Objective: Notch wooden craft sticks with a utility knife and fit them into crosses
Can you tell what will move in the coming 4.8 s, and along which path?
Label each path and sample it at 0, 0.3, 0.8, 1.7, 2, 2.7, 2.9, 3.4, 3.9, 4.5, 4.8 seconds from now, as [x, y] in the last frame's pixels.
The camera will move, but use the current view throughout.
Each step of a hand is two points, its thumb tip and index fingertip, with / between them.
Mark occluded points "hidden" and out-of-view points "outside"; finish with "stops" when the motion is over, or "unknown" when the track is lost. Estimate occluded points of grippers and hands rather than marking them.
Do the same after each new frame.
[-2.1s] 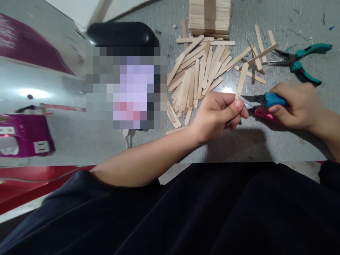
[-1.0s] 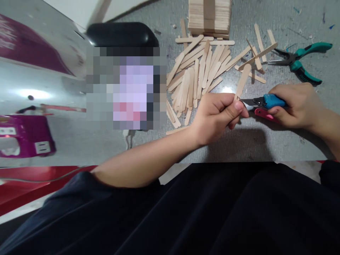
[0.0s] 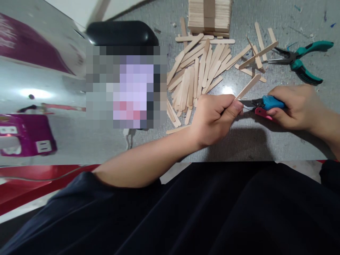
blue utility knife: [274, 103] [275, 100] [274, 102] [270, 105] [269, 105] [270, 105] [270, 105] [269, 105] [269, 104] [270, 102] [277, 92]
notched wooden craft stick: [245, 91] [243, 89] [242, 84] [237, 92] [238, 93] [238, 92] [238, 92] [239, 93] [237, 88] [236, 88] [233, 84]
left hand: [245, 98]/[238, 119] [242, 95]/[231, 118] [251, 96]/[226, 116] [268, 112]/[227, 117] [268, 112]/[228, 119] [268, 106]/[229, 118] [267, 107]/[230, 118] [261, 105]/[227, 118] [260, 102]/[225, 115] [258, 99]/[224, 114] [253, 92]/[224, 112]
right hand: [265, 114]/[268, 106] [264, 109]/[266, 104] [264, 112]/[263, 106] [262, 114]/[261, 105] [261, 115]/[262, 105] [262, 115]/[264, 102] [259, 115]/[263, 103] [259, 113]/[264, 104] [258, 112]/[266, 104] [257, 111]/[269, 103] [265, 98]/[273, 94]

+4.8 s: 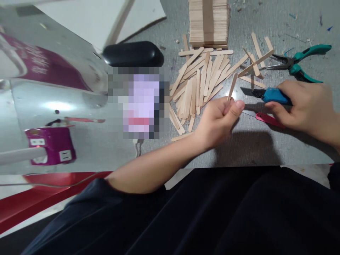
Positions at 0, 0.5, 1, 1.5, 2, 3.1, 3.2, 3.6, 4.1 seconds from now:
blue utility knife: [276, 96] [271, 104] [271, 105] [271, 110] [271, 118] [271, 119] [272, 118] [272, 112] [273, 111]
notched wooden craft stick: [231, 92] [236, 88] [240, 92] [241, 103] [246, 117] [250, 112] [247, 108] [244, 102] [241, 102]
left hand: [251, 100]/[225, 118] [247, 97]/[246, 114] [246, 100]/[245, 121] [246, 110]/[240, 129] [256, 135]/[236, 151] [257, 133]/[237, 147] [255, 129]/[236, 144] [254, 120]/[235, 144] [255, 119]/[229, 145]
right hand: [265, 102]/[274, 97] [260, 112]/[263, 106] [261, 115]/[267, 111] [261, 121]/[269, 115] [264, 132]/[267, 123] [263, 132]/[264, 120] [263, 129]/[265, 118] [265, 125]/[268, 114] [266, 124]/[268, 113]

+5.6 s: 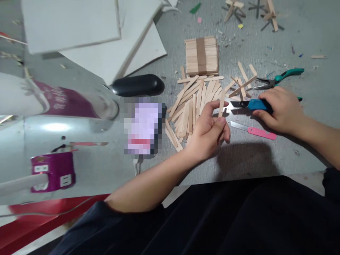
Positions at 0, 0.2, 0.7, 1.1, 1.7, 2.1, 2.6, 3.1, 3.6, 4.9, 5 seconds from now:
blue utility knife: [259, 105] [257, 108] [255, 109] [257, 112] stops
notched wooden craft stick: [221, 108] [217, 104] [218, 103] [219, 101] [217, 110] [220, 120] [227, 121] [228, 125] [230, 128] [226, 123] [225, 122]
cross of interlocked craft sticks: [242, 88] [242, 88] [242, 88] [242, 88] [249, 91] [255, 91] [245, 105] [241, 110] [242, 112] [244, 118] [244, 117]
left hand: [231, 114]/[227, 108] [225, 110]/[216, 112] [233, 126]/[231, 131] [225, 110]/[232, 123] [230, 116]/[221, 122] [241, 128]/[234, 129] [246, 133]/[222, 115] [248, 137]/[228, 120] [251, 141]/[232, 125] [235, 129]/[229, 116] [233, 126]/[231, 111]
right hand: [252, 114]/[256, 104] [250, 117]/[257, 108] [251, 116]/[255, 108] [256, 99]/[251, 86] [254, 99]/[258, 100] [257, 104]/[264, 106] [248, 114]/[256, 118] [244, 120]/[253, 124] [244, 122]/[253, 126] [248, 120]/[246, 118] [248, 119]/[247, 118]

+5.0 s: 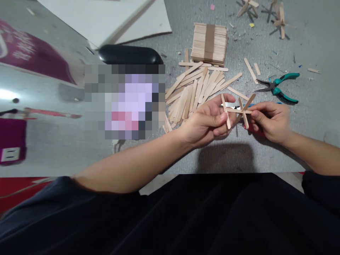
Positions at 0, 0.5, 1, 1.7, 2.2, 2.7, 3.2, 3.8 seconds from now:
notched wooden craft stick: [226, 112] [226, 118] [228, 121] [231, 127] [237, 114] [238, 116] [226, 111] [225, 105]
cross of interlocked craft sticks: [243, 111] [243, 116] [245, 118] [240, 125] [244, 113] [241, 123] [256, 104] [255, 91]
left hand: [235, 116]/[233, 103] [237, 123]/[238, 101] [239, 129]/[234, 109] [244, 136]/[245, 108] [243, 120]/[227, 108] [246, 131]/[237, 121] [231, 121]/[217, 112] [230, 111]/[223, 96]
right hand: [248, 114]/[245, 114] [248, 115]/[245, 117] [246, 117]/[246, 121] [242, 125]/[242, 128] [247, 114]/[245, 116] [243, 122]/[244, 125] [260, 102]/[263, 111] [259, 97]/[256, 87]

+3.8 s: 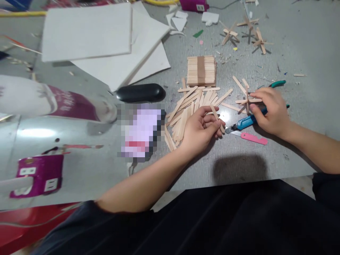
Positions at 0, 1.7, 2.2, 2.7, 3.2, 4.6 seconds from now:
notched wooden craft stick: [218, 120] [220, 122] [218, 135] hidden hidden [215, 102]
cross of interlocked craft sticks: [248, 101] [251, 73] stops
slim pink knife: [249, 137] [249, 137] [249, 137] [249, 137] [249, 137] [244, 118]
left hand: [225, 124]/[217, 111] [218, 127]/[219, 130] [235, 175]/[242, 173] unknown
right hand: [251, 106]/[247, 98] [238, 125]/[238, 119] [242, 121]/[240, 118] [244, 119]/[241, 111] [238, 130]/[239, 119] [246, 117]/[245, 119]

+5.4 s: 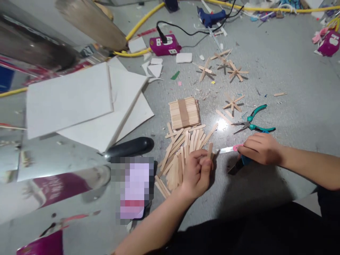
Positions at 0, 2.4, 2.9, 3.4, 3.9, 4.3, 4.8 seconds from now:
blue utility knife: [245, 160] [251, 117] [252, 114] [252, 109] [257, 112] [257, 87] [259, 91]
notched wooden craft stick: [210, 152] [218, 181] [218, 181] [218, 181] [218, 181] [215, 172] [212, 163]
right hand: [239, 152]/[240, 151] [241, 113]/[242, 110] [239, 108]/[244, 105] [245, 105]/[245, 102] [250, 109]/[249, 104] [242, 86]/[248, 87] [237, 92]/[241, 93]

